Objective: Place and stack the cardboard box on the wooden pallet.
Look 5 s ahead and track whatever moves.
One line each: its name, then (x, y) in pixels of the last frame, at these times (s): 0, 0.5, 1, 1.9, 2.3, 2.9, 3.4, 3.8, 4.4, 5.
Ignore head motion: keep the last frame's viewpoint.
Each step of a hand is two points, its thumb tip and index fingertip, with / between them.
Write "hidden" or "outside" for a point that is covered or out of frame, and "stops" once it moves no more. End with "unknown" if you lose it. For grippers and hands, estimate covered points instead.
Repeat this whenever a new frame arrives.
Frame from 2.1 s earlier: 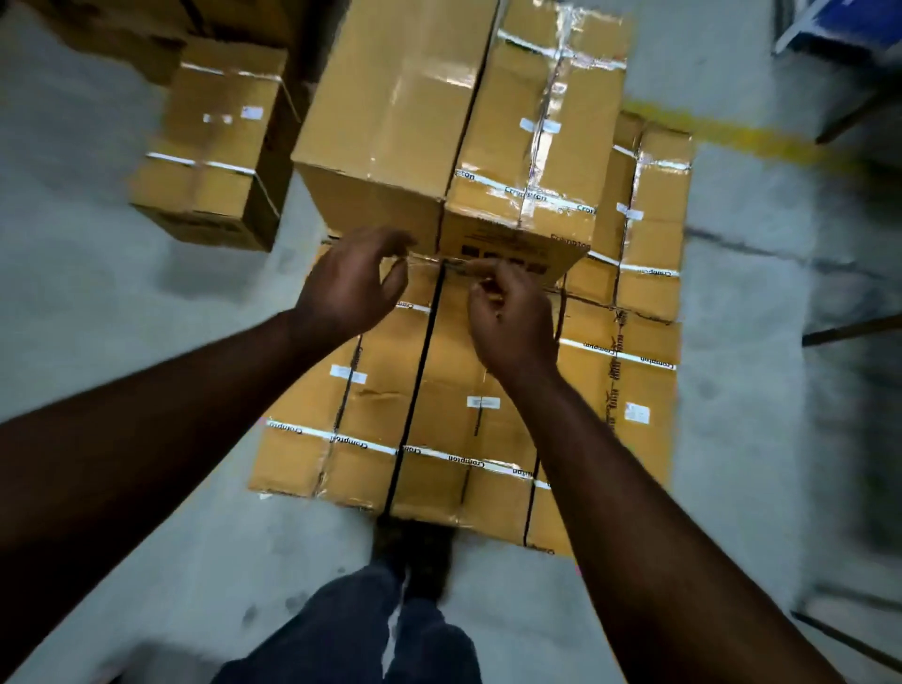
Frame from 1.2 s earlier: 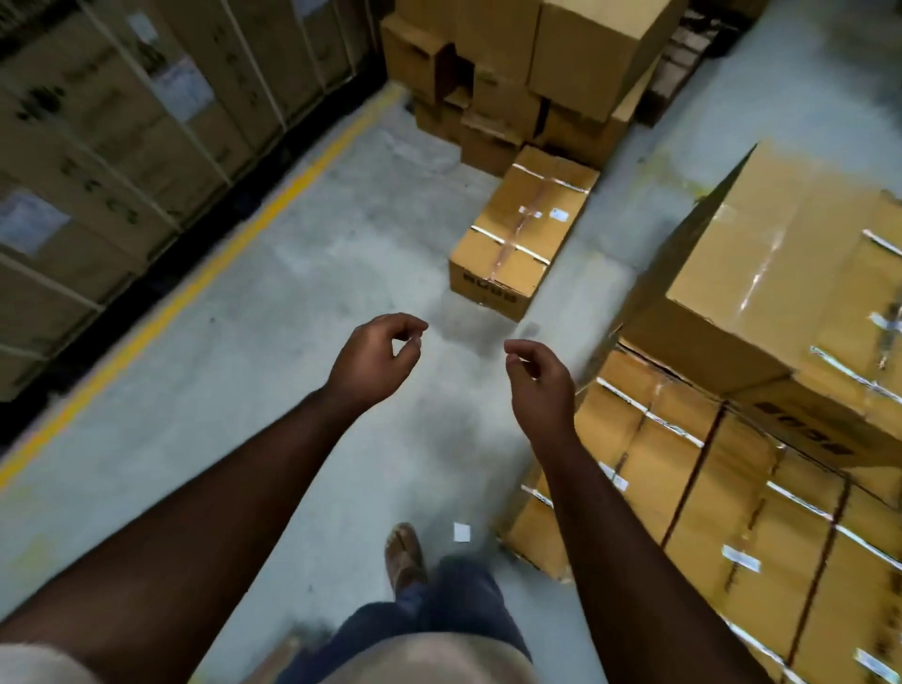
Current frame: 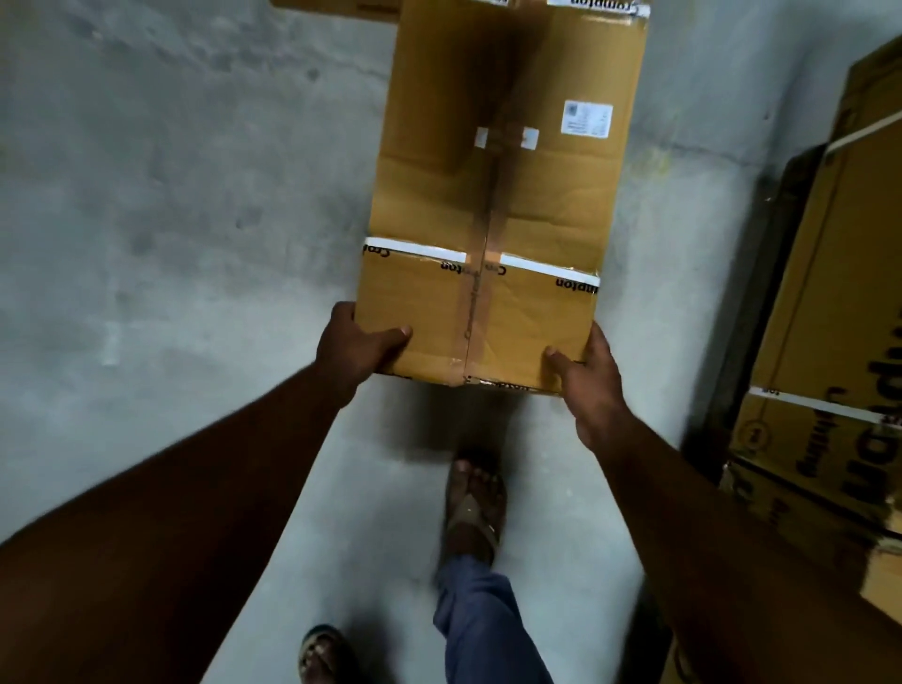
cardboard box with white straps: (496, 176) (505, 375) hidden hidden hidden hidden hidden outside outside outside
left hand: (417, 326)/(371, 311) (273, 681)/(233, 536) unknown
right hand: (551, 346)/(580, 315) outside/(742, 580) unknown

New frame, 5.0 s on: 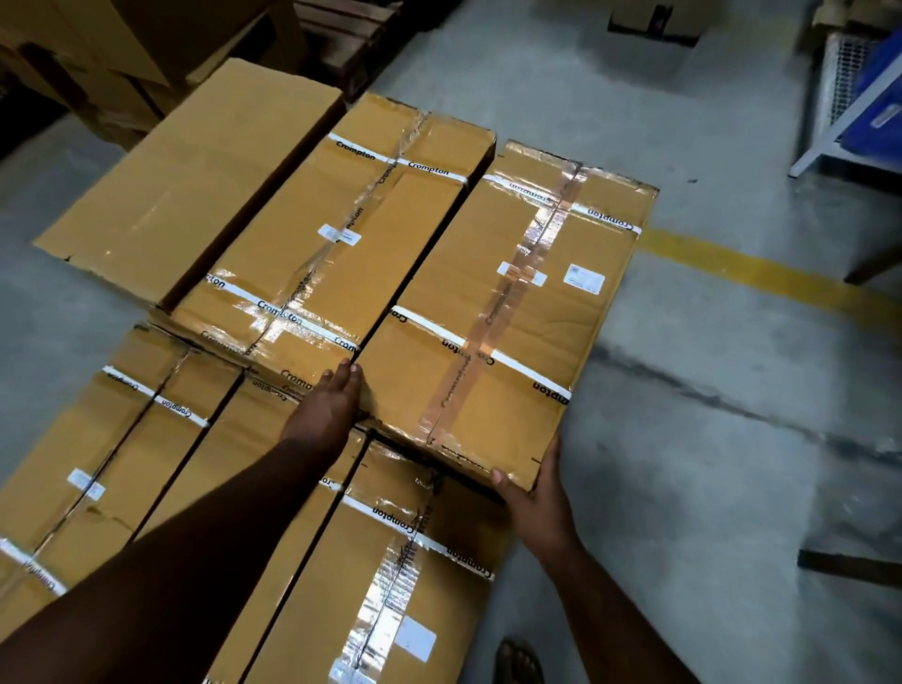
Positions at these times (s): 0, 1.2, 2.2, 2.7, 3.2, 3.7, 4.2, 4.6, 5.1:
cardboard box with white straps: (507, 313) (494, 335) stops
left hand: (344, 412)/(348, 358) outside outside outside outside outside outside outside outside

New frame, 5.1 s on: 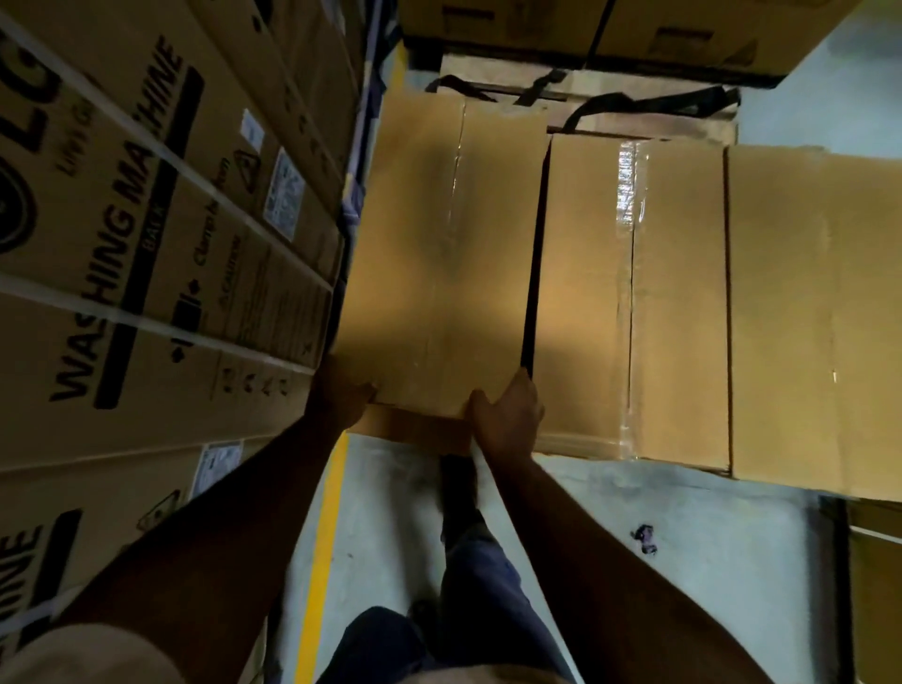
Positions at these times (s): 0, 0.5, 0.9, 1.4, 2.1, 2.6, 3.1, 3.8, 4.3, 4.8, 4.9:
plain taped cardboard box: (444, 254) (436, 264) (407, 384) (455, 606) outside outside outside outside outside outside outside
left hand: (380, 386)/(350, 358) (376, 365)/(353, 355) (314, 552)/(299, 502) outside outside outside outside outside outside outside outside
right hand: (478, 395)/(519, 376) (472, 364)/(508, 356) (462, 570)/(492, 522) outside outside outside outside outside outside outside outside

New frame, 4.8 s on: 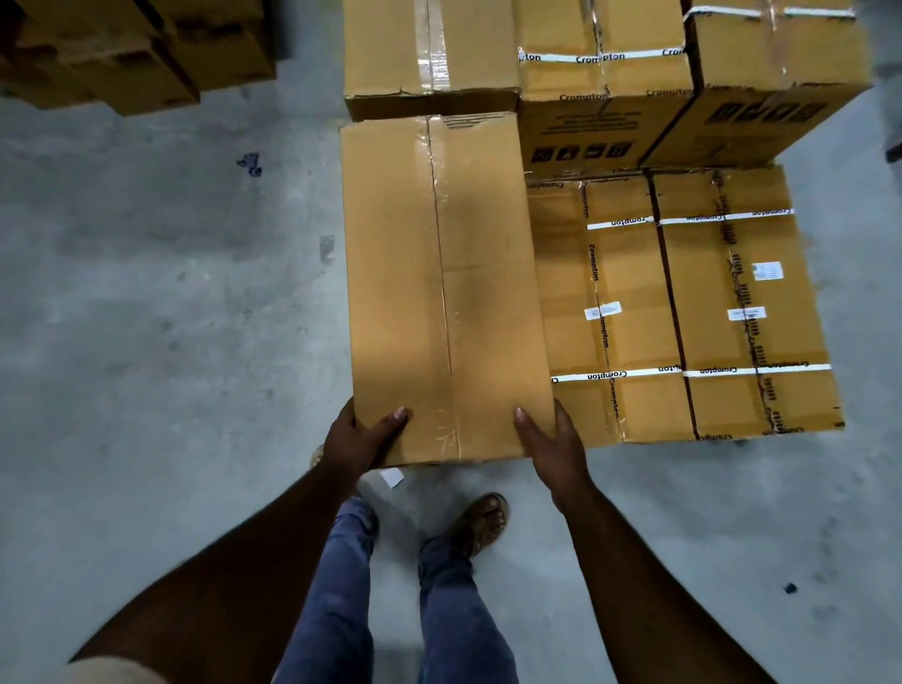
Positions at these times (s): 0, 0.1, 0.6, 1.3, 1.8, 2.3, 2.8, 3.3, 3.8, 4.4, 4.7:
left hand: (408, 409)/(380, 399) (409, 405)/(379, 398) (331, 419)/(315, 403) outside outside outside outside outside outside outside outside
right hand: (516, 410)/(535, 394) (518, 409)/(538, 394) (417, 434)/(437, 390) outside outside outside outside outside outside outside outside

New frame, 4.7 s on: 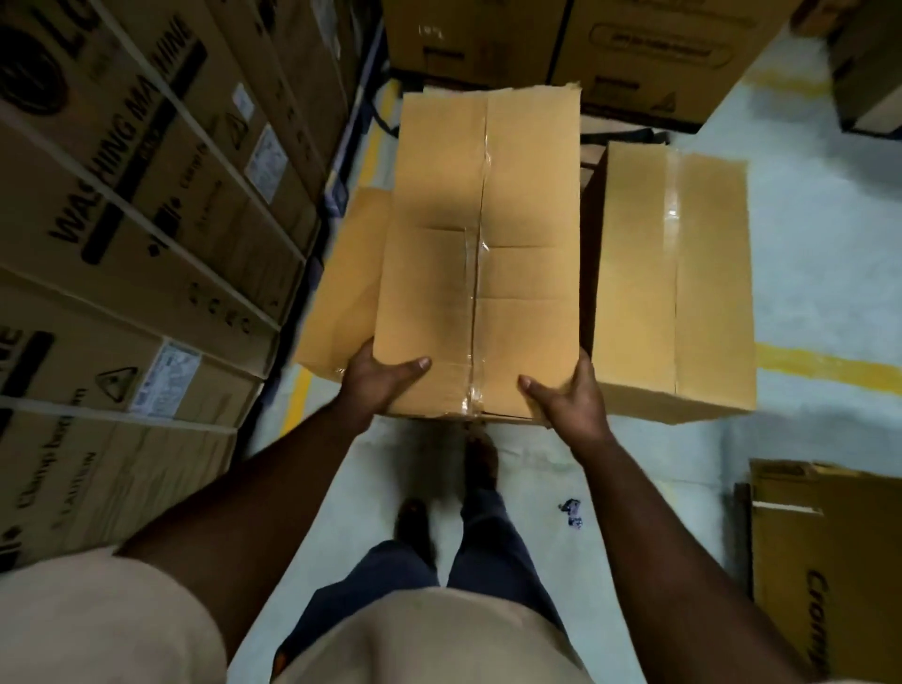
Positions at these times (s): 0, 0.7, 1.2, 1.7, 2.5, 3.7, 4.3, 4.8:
creased taped cardboard box: (479, 254) (839, 586) outside outside outside outside outside outside
left hand: (429, 363)/(400, 341) outside outside outside outside outside outside outside
right hand: (520, 378)/(568, 344) outside outside unknown

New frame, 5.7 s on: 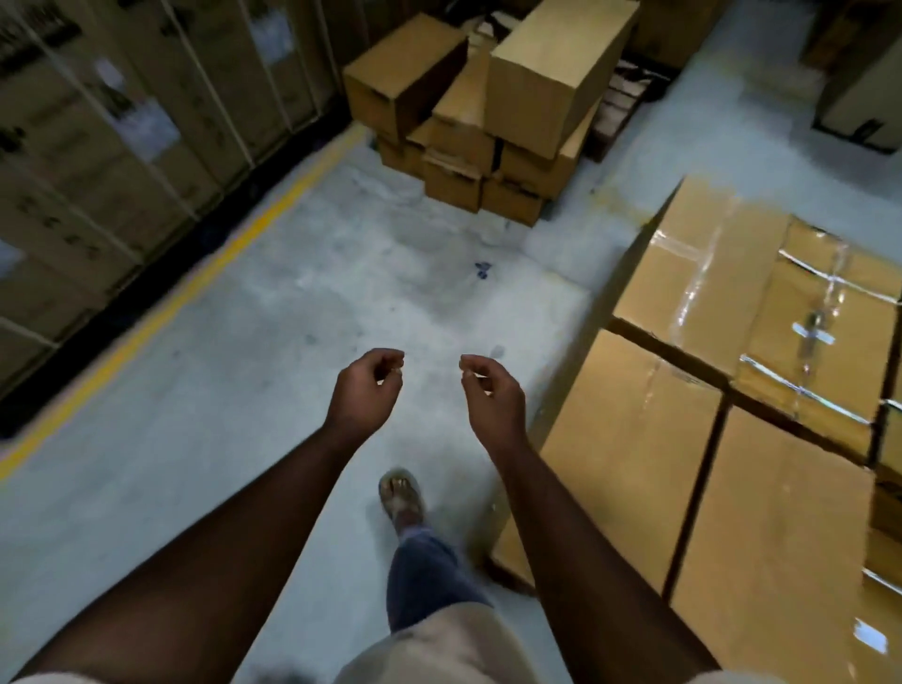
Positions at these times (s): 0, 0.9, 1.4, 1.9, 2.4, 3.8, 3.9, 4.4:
plain taped cardboard box: (557, 68) (557, 68) (557, 68) (572, 51) (562, 10) (876, 381) outside outside
left hand: (394, 380)/(401, 367) (396, 62)/(400, 62) (516, 40)/(507, 44) (535, 57)/(515, 63) (517, 20)/(499, 29) (695, 391)/(661, 357) (739, 451)/(707, 408) outside
right hand: (468, 383)/(460, 371) (451, 52)/(454, 49) (554, 46)/(559, 42) (575, 73)/(592, 90) (570, 46)/(585, 46) (805, 577)/outside (870, 665)/outside outside

